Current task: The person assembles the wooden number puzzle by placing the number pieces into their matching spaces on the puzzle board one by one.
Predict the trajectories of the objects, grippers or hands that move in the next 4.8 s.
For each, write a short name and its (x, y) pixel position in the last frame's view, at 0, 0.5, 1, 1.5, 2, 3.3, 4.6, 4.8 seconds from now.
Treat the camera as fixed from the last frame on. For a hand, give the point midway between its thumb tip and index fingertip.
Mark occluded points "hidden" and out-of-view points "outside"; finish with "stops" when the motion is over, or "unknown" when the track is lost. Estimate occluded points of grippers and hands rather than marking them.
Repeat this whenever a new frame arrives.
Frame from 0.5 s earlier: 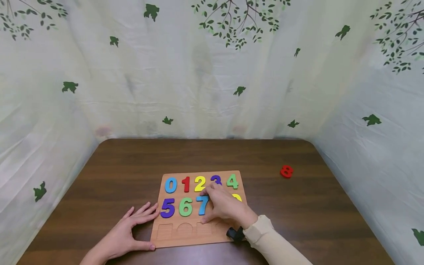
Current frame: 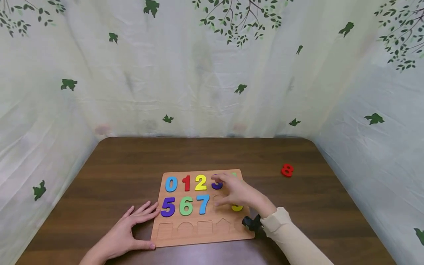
red number 8 puzzle piece: (288, 170) (288, 170) (288, 170) (288, 169) (287, 169) (284, 169) (250, 173) (243, 178)
right hand: (207, 191) (249, 167) (274, 166) (282, 168) (280, 169) (276, 170) (242, 174) (236, 178)

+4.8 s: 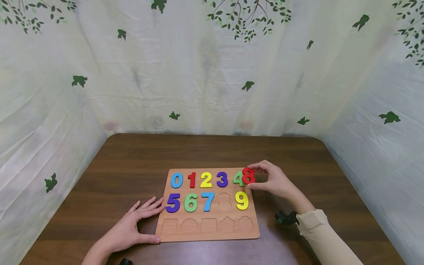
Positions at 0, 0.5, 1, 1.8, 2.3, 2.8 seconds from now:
red number 8 puzzle piece: (248, 176) (238, 188) (229, 196) (224, 200) stops
right hand: (242, 177) (230, 189) (222, 197) (217, 201) stops

